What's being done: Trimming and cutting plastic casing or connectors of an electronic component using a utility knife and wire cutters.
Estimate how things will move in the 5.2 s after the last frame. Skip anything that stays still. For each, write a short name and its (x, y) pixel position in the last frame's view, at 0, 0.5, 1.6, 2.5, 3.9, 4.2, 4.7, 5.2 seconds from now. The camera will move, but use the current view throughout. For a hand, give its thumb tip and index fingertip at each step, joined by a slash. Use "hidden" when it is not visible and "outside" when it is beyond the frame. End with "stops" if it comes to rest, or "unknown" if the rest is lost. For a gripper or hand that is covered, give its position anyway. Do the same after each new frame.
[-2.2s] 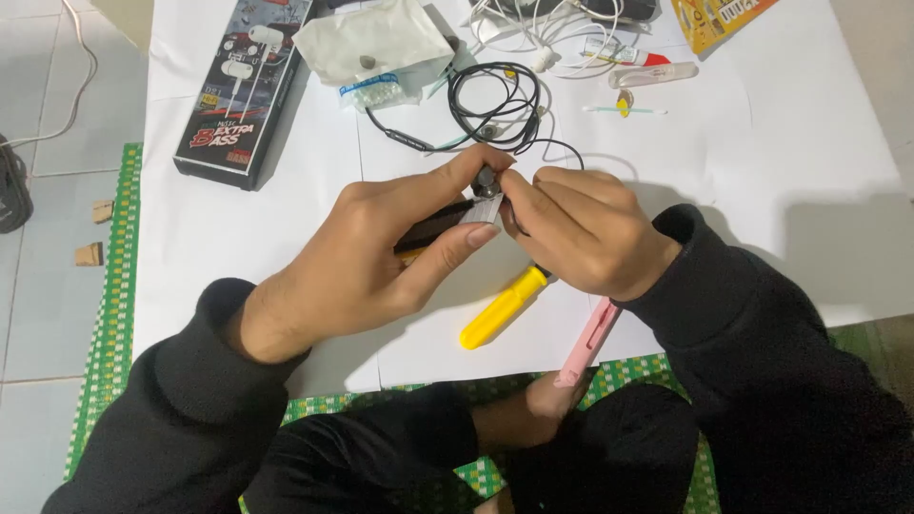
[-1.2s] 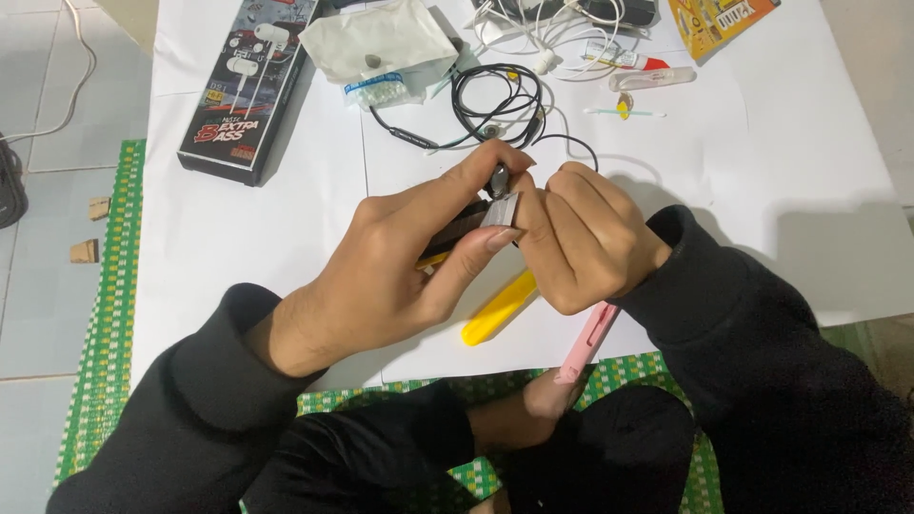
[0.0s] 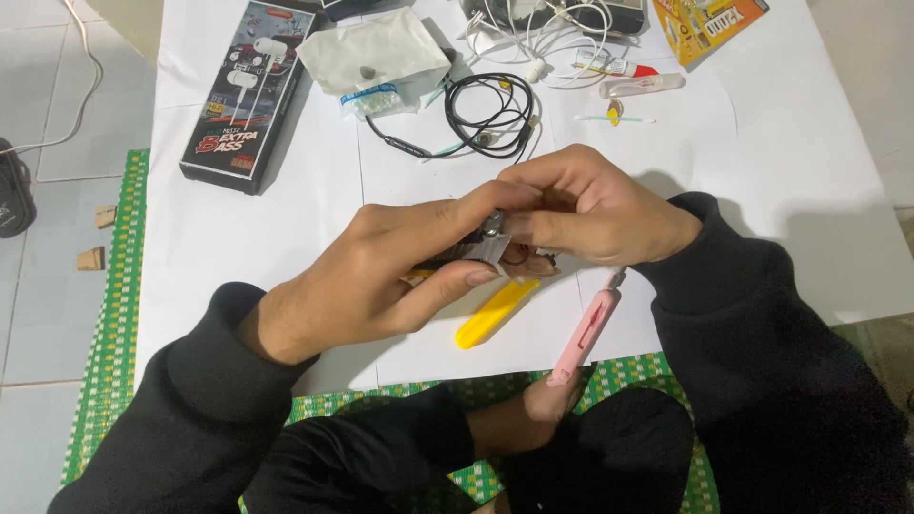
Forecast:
yellow and black utility knife: (446, 258) (440, 267) (420, 262) (422, 265) (432, 265) (426, 265) (420, 264) (414, 254)
black wired earphones: (493, 224) (501, 233) (488, 221) (498, 219) (505, 218) (502, 218) (498, 216) (492, 201)
left hand: (489, 282)/(518, 193) (486, 297)/(520, 211) (478, 273)/(510, 198) (463, 288)/(510, 168) (474, 284)/(514, 170) (468, 275)/(513, 193) (470, 283)/(516, 191) (472, 269)/(510, 176)
right hand: (514, 236)/(474, 214) (520, 260)/(519, 256) (515, 234)/(496, 233) (521, 230)/(499, 226) (529, 221)/(507, 230) (520, 237)/(506, 238) (520, 240)/(500, 226) (517, 228)/(510, 235)

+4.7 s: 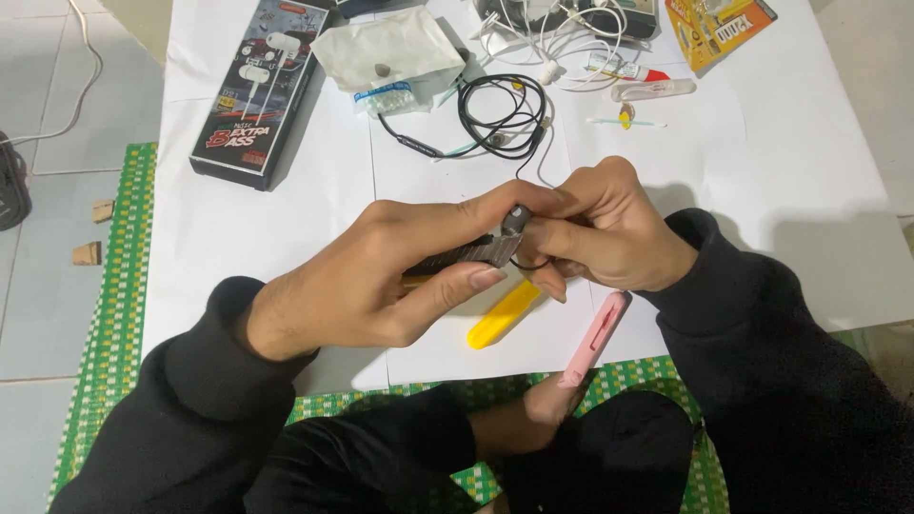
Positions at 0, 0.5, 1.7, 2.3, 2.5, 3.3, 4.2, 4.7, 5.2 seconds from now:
yellow and black utility knife: (440, 261) (434, 252) (430, 233) (438, 252) (443, 251) (445, 254) (447, 258) (444, 262) (439, 255)
black wired earphones: (516, 218) (510, 204) (502, 183) (508, 205) (512, 204) (506, 212) (509, 214) (513, 219) (509, 209)
left hand: (489, 283)/(539, 193) (491, 268)/(532, 178) (489, 247)/(514, 131) (476, 276)/(522, 142) (482, 270)/(521, 134) (486, 274)/(530, 167) (482, 275)/(535, 180) (481, 282)/(535, 201) (480, 273)/(526, 183)
right hand: (534, 244)/(515, 229) (530, 232)/(523, 238) (522, 210)/(506, 194) (533, 221)/(499, 206) (535, 220)/(531, 236) (529, 223)/(524, 246) (532, 229)/(486, 208) (530, 245)/(499, 231) (524, 238)/(508, 241)

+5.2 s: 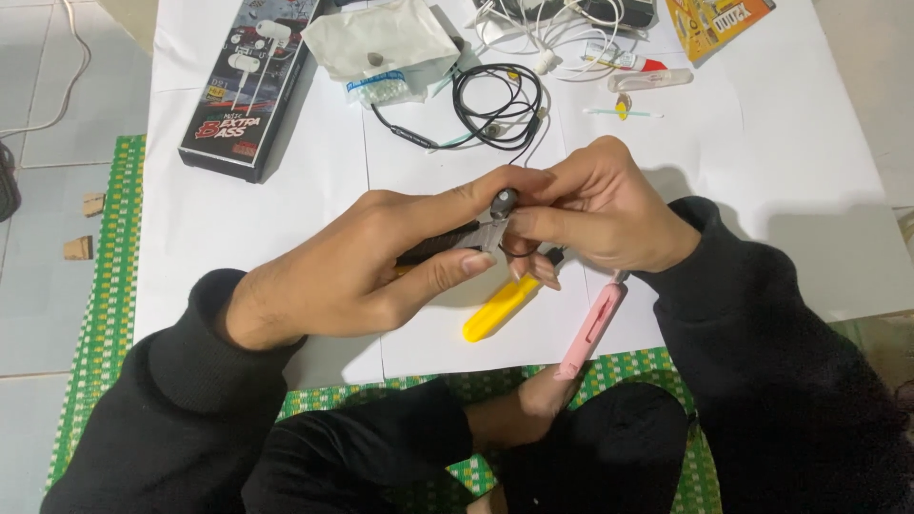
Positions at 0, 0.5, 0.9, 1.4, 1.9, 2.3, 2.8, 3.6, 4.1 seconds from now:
yellow and black utility knife: (433, 247) (434, 241) (428, 237) (422, 241) (433, 241) (436, 245) (442, 244) (412, 206) (416, 211)
black wired earphones: (504, 201) (503, 193) (499, 189) (499, 196) (511, 190) (517, 202) (519, 205) (489, 169) (490, 170)
left hand: (474, 266)/(521, 174) (476, 254)/(524, 158) (476, 250)/(519, 157) (476, 264)/(522, 157) (483, 253)/(523, 139) (481, 259)/(529, 156) (484, 251)/(530, 159) (470, 208)/(491, 130) (472, 213)/(491, 138)
right hand: (520, 231)/(503, 234) (517, 220)/(506, 233) (514, 216)/(498, 221) (525, 209)/(511, 216) (527, 206)/(523, 227) (538, 212)/(534, 228) (542, 213)/(561, 243) (528, 177)/(499, 178) (502, 206)/(486, 174)

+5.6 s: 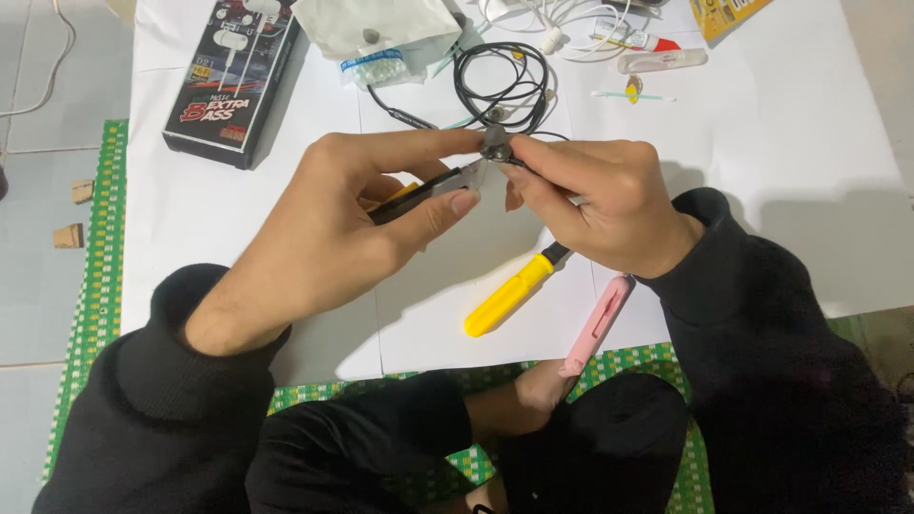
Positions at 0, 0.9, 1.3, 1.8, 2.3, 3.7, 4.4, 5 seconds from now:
yellow and black utility knife: (407, 201) (409, 209) (416, 210) (420, 213) (430, 193) (456, 219) (460, 214) (474, 217)
black wired earphones: (497, 146) (500, 156) (502, 160) (522, 157) (530, 137) (523, 189) (523, 189) (530, 194)
left hand: (464, 208)/(479, 144) (466, 219)/(492, 167) (464, 231)/(485, 187) (461, 239)/(500, 178) (454, 215)/(491, 164) (476, 233)/(488, 237) (473, 234)/(490, 208) (476, 237)/(482, 207)
right hand: (518, 173)/(506, 145) (521, 178)/(498, 170) (529, 176)/(496, 170) (550, 167)/(520, 175) (548, 159)/(519, 149) (519, 211)/(510, 164) (531, 212)/(501, 163) (526, 207)/(503, 176)

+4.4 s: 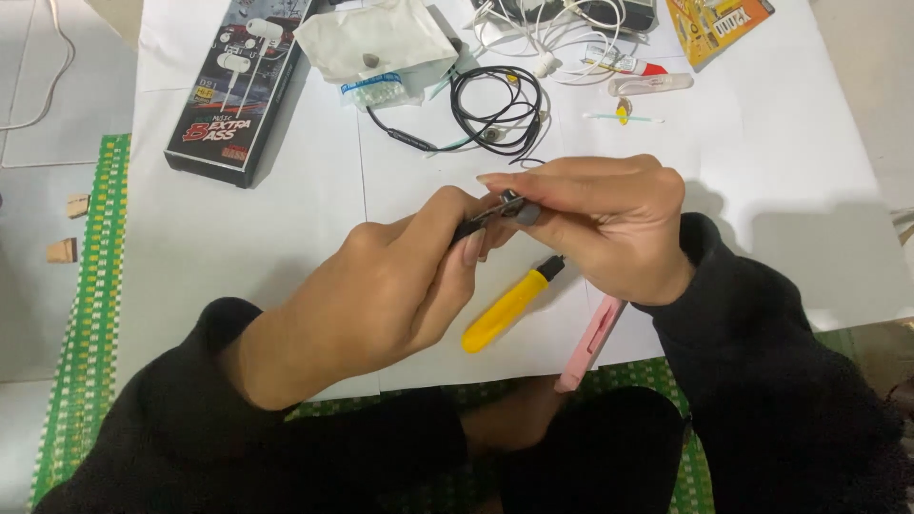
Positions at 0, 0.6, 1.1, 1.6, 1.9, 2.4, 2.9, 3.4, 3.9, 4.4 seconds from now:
yellow and black utility knife: (463, 230) (476, 233) (475, 233) (468, 223) (468, 217) (471, 219) (469, 208) stops
black wired earphones: (520, 207) (526, 211) (525, 216) (516, 212) (515, 207) (505, 204) (493, 195) (494, 184) stops
left hand: (475, 249)/(491, 225) (477, 251)/(483, 223) (475, 254)/(481, 233) (472, 253)/(473, 232) (473, 242)/(472, 243) (472, 246)/(472, 221) (466, 235)/(459, 203) (469, 226)/(461, 200) (476, 228)/(467, 199) (471, 224)/(459, 212)
right hand: (527, 228)/(500, 182) (522, 223)/(502, 195) (521, 220)/(504, 196) (522, 211)/(495, 186) (517, 208)/(495, 182) (513, 215)/(487, 177) (498, 229)/(490, 240) (501, 218)/(478, 176) (500, 222)/(477, 176) (499, 216)/(495, 195)

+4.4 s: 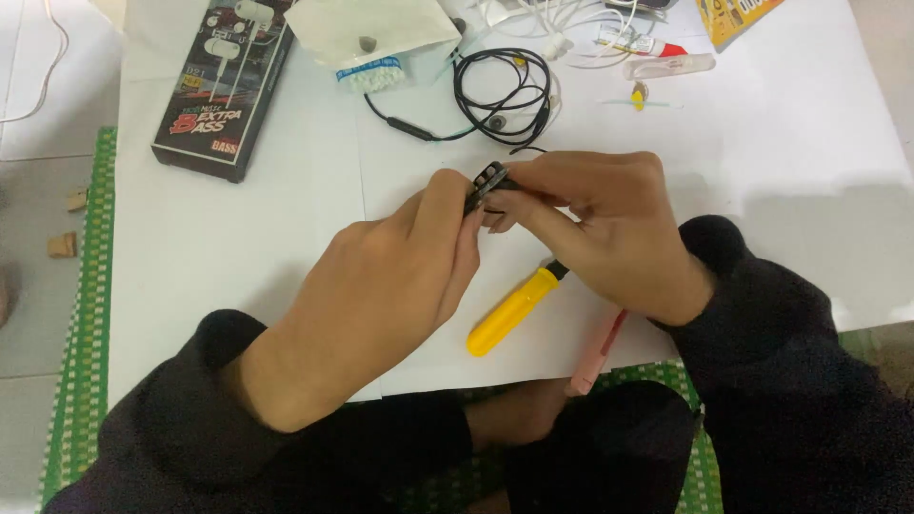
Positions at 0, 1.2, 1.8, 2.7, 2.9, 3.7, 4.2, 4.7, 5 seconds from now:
yellow and black utility knife: (471, 201) (480, 209) (474, 200) (466, 196) (462, 198) (393, 177) (425, 204) (426, 207) (414, 171)
black wired earphones: (493, 177) (492, 185) (493, 178) (498, 160) (506, 152) (507, 154) (508, 169) (502, 150) (466, 91)
left hand: (473, 222)/(459, 209) (474, 226)/(456, 210) (474, 222)/(456, 219) (466, 220)/(446, 214) (462, 219)/(443, 214) (436, 173)/(432, 156) (503, 167)/(493, 161) (481, 182)/(499, 150) (467, 123)/(466, 77)
right hand: (504, 210)/(499, 187) (514, 173)/(517, 191) (514, 172)/(508, 182) (511, 185)/(509, 177) (515, 180)/(510, 175) (510, 174)/(510, 158) (519, 173)/(510, 160) (523, 152)/(526, 141) (480, 235)/(512, 202)

